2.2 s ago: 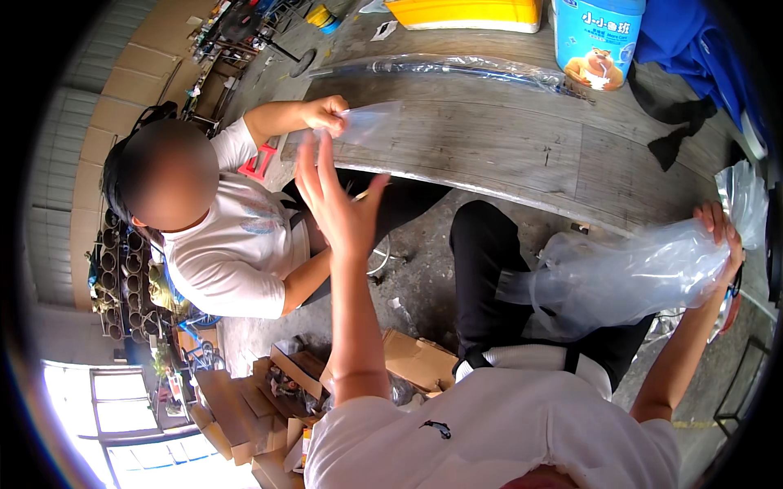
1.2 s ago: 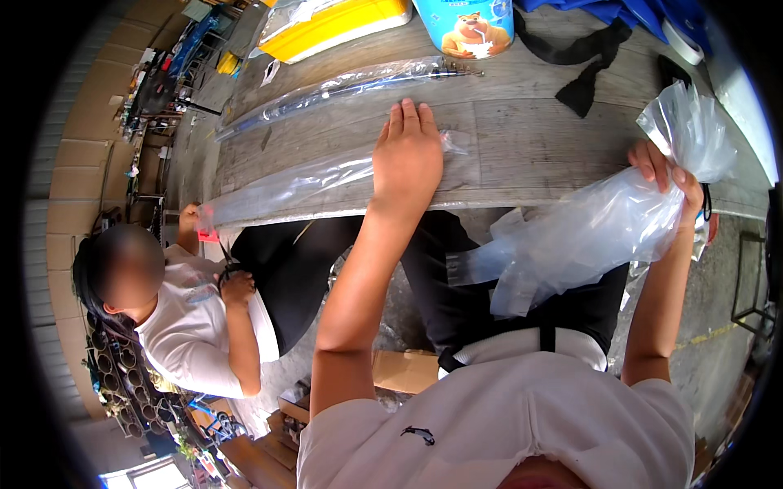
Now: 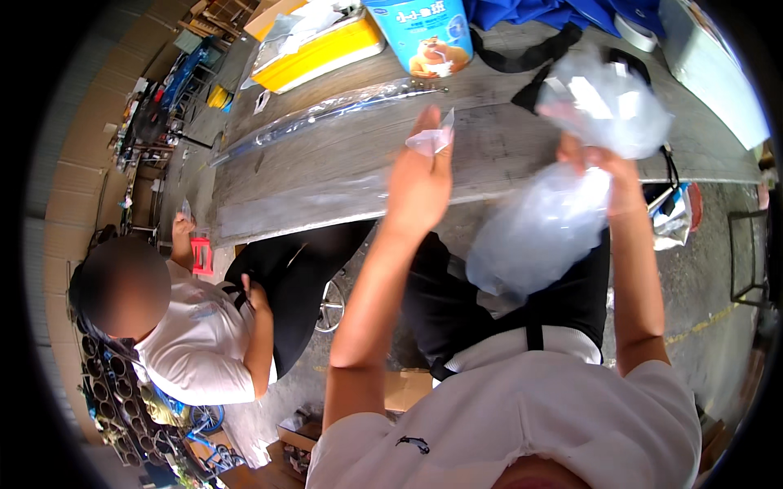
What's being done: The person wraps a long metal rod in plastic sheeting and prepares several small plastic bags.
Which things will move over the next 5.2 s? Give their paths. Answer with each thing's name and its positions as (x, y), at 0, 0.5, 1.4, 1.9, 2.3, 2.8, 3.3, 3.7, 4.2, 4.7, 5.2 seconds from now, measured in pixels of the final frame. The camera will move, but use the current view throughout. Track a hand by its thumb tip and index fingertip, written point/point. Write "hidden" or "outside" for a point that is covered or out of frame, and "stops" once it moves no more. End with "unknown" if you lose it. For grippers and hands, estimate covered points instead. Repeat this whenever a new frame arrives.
bundle of clear plastic sleeves: (565, 196) (559, 189) (570, 206) (576, 204) (570, 204) (571, 202) (555, 188) (563, 217) (566, 211) (574, 202) (571, 203)
clear plastic sleeve: (343, 193) (399, 221) hidden hidden hidden hidden hidden hidden hidden hidden hidden
clear plastic sleeve: hidden hidden (282, 193) (316, 192) (319, 191) (340, 201) (370, 223) hidden hidden hidden hidden
clear plastic sleeve: hidden hidden hidden hidden hidden hidden hidden (246, 189) (260, 194) (321, 186) (323, 188)
left hand: (454, 139)/(436, 117) (500, 256)/(485, 222) (340, 160)/(331, 151) (405, 156)/(397, 132) (403, 156)/(397, 131) (428, 146)/(419, 126) (522, 218)/(503, 185) (355, 281)/(327, 254) (295, 163)/(292, 154) (411, 149)/(400, 125) (409, 151)/(400, 124)
right hand: (587, 156)/(563, 127) (582, 160)/(553, 137) (630, 147)/(606, 129) (630, 152)/(608, 127) (627, 154)/(604, 129) (600, 156)/(571, 133) (561, 168)/(537, 136) (633, 144)/(629, 154) (627, 148)/(603, 134) (627, 154)/(607, 135) (627, 159)/(604, 136)

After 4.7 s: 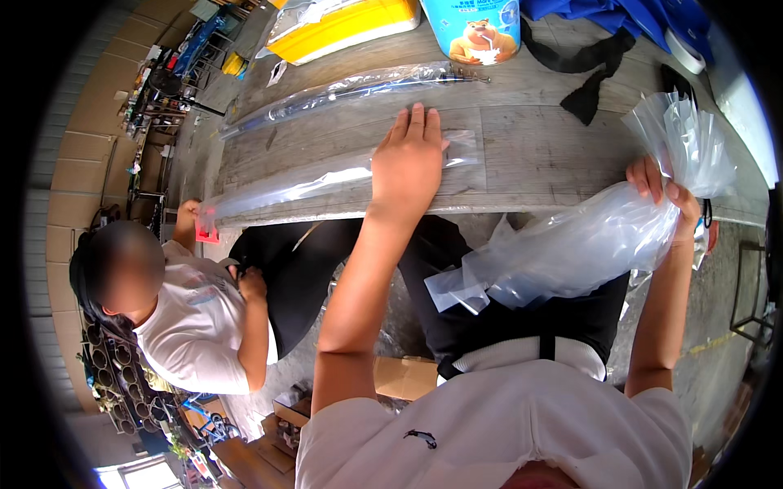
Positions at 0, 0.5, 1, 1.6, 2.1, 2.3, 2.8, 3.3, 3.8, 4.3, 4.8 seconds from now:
bundle of clear plastic sleeves: (612, 227) (609, 228) (609, 228) (609, 220) (591, 238) (594, 230) (602, 227) (609, 231) (603, 235) (574, 229) (593, 235)
clear plastic sleeve: (336, 175) (339, 177) (348, 193) (413, 260) hidden hidden hidden hidden hidden hidden hidden
clear plastic sleeve: hidden hidden hidden hidden (254, 179) (266, 156) (334, 178) (336, 174) (339, 181) (402, 235) (449, 309)
left hand: (440, 141)/(431, 113) (439, 143)/(431, 112) (463, 135)/(453, 108) (541, 279)/(527, 231) (277, 203)/(220, 185) (262, 166)/(253, 145) (438, 140)/(427, 118) (434, 142)/(424, 114) (450, 142)/(432, 115) (549, 212)/(535, 192) (299, 238)/(255, 223)
right hand: (675, 188)/(656, 163) (674, 194)/(653, 163) (652, 189)/(624, 147) (633, 188)/(613, 150) (690, 171)/(683, 168) (688, 170)/(680, 168) (687, 176)/(679, 173) (685, 184)/(673, 180) (671, 186)/(649, 153) (559, 226)/(553, 161) (690, 165)/(683, 164)

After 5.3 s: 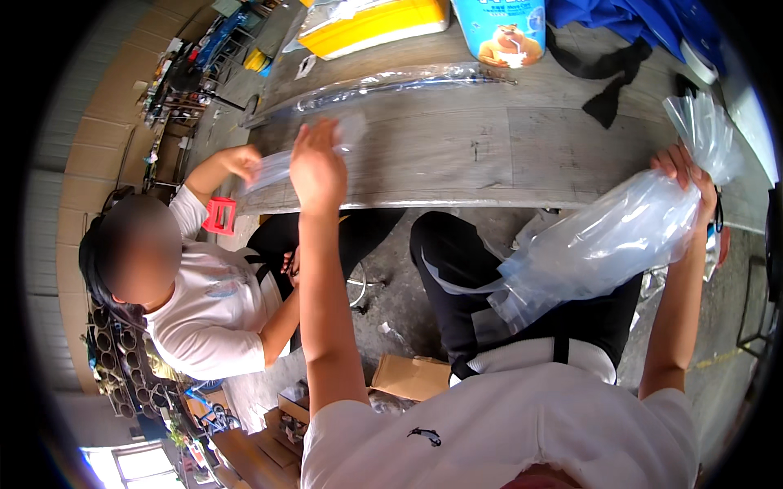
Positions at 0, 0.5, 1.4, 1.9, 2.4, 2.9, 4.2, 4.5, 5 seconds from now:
bundle of clear plastic sleeves: (624, 224) (626, 224) (603, 221) (612, 211) (602, 241) (626, 228) (626, 225) (597, 215) (621, 229)
clear plastic sleeve: (296, 159) (364, 167) (392, 178) (427, 210) hidden hidden hidden hidden hidden
clear plastic sleeve: hidden hidden hidden hidden (286, 183) (312, 171) (395, 183) (426, 203) hidden
left hand: (338, 138)/(335, 123) (466, 140)/(454, 114) (523, 129)/(517, 113) (554, 245)/(545, 210) (297, 213)/(249, 192) (369, 136)/(364, 125) (513, 139)/(507, 119) (584, 172)/(569, 143) (481, 339)/(475, 307)
right hand: (699, 170)/(693, 175) (700, 179)/(691, 176) (633, 194)/(607, 158) (635, 183)/(616, 149) (703, 181)/(696, 193) (701, 179)/(693, 187) (661, 196)/(635, 167) (574, 222)/(568, 159) (698, 171)/(694, 183)

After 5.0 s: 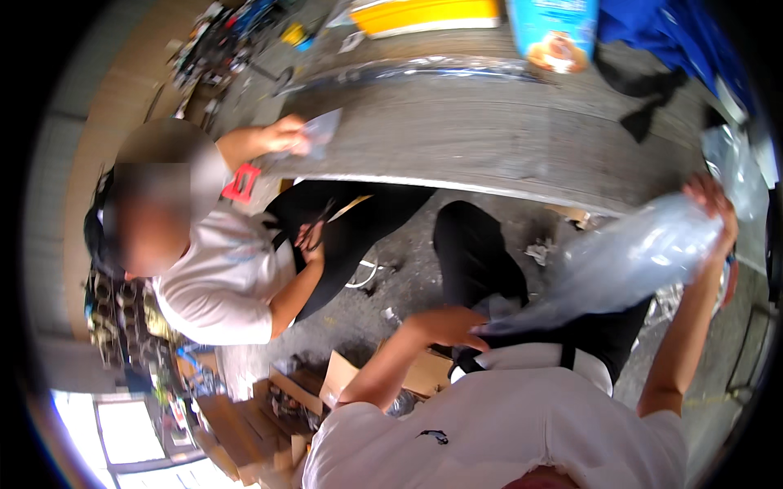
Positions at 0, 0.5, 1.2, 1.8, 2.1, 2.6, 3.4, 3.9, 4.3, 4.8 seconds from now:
bundle of clear plastic sleeves: (642, 244) (626, 247) (647, 243) (644, 244) (646, 242) (627, 230) (639, 245) stops
clear plastic sleeve: (321, 131) (324, 118) (408, 151) (407, 145) (416, 160) (472, 203) hidden hidden hidden hidden
clear plastic sleeve: hidden hidden hidden hidden hidden hidden (333, 126) (400, 138) (408, 142) (408, 141)
left hand: (493, 332)/(490, 301) (323, 124)/(320, 100) (518, 135)/(506, 105) (516, 136)/(505, 103) (540, 133)/(525, 107) (617, 197)/(596, 158) (319, 127)/(296, 98) (480, 123)/(474, 104) (496, 132)/(494, 102) (495, 131)/(494, 103)
right hand: (720, 201)/(714, 212) (718, 197)/(711, 207) (717, 210)/(707, 215) (712, 213)/(702, 217) (696, 209)/(676, 191) (616, 227)/(609, 173) (722, 200)/(714, 190) (723, 209)/(715, 193) stops

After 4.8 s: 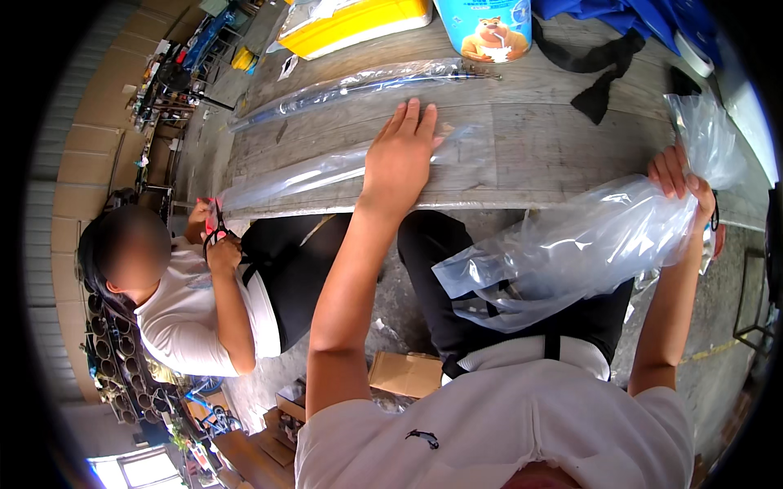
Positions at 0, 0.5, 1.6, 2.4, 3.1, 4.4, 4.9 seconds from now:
clear plastic sleeve: (349, 165) (368, 195) hidden hidden hidden hidden hidden
clear plastic sleeve: hidden hidden (269, 153) (341, 171) (349, 170) hidden hidden
left hand: (436, 136)/(431, 107) (484, 132)/(478, 101) (297, 217)/(237, 202) (436, 140)/(431, 116) (446, 143)/(439, 112) (351, 257)/(315, 236) (324, 138)/(322, 137)
right hand: (695, 180)/(683, 165) (658, 185)/(633, 142) (703, 169)/(697, 163) (706, 182)/(697, 197) (701, 187)/(694, 197) (695, 176)/(688, 174) (690, 182)/(679, 183)

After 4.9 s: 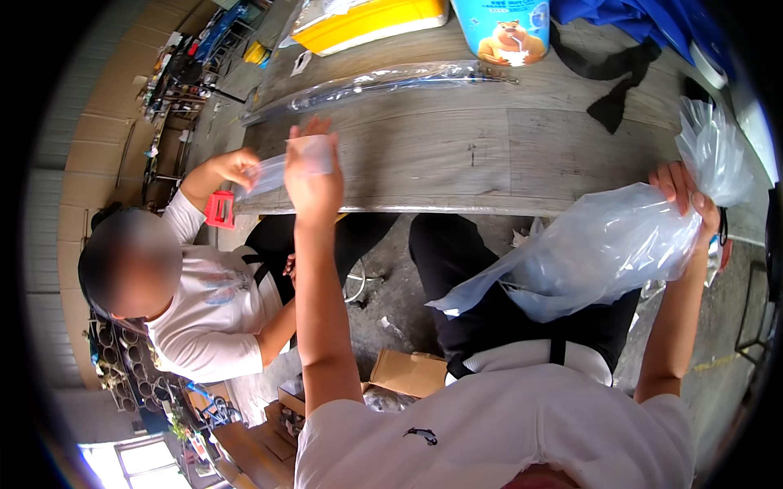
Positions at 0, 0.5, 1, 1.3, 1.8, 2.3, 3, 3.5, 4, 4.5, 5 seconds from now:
bundle of clear plastic sleeves: (630, 232) (630, 234) (629, 235) (626, 237) (603, 225) (616, 247) (621, 244) (622, 239) (621, 241) (603, 225) (605, 246)
clear plastic sleeve: (291, 163) (351, 169) (355, 170) (364, 180) (439, 222) hidden hidden hidden hidden hidden hidden
clear plastic sleeve: hidden hidden hidden hidden hidden (271, 165) (316, 169) (353, 168) (355, 173) (422, 187) (432, 230)
left hand: (337, 136)/(335, 135) (460, 141)/(460, 111) (455, 142)/(459, 113) (484, 142)/(481, 112) (596, 223)/(578, 180) (425, 303)/(408, 269) (406, 143)/(400, 136) (472, 148)/(474, 118) (474, 145)/(475, 116) (584, 160)/(571, 124) (577, 235)/(560, 184)
right hand: (702, 198)/(691, 198) (701, 207)/(690, 211) (701, 212)/(684, 209) (678, 204)/(658, 172) (586, 235)/(579, 165) (703, 189)/(699, 202) (692, 199)/(689, 218) (688, 209)/(685, 225) (684, 208)/(673, 204) (607, 205)/(597, 154) (614, 239)/(604, 182)

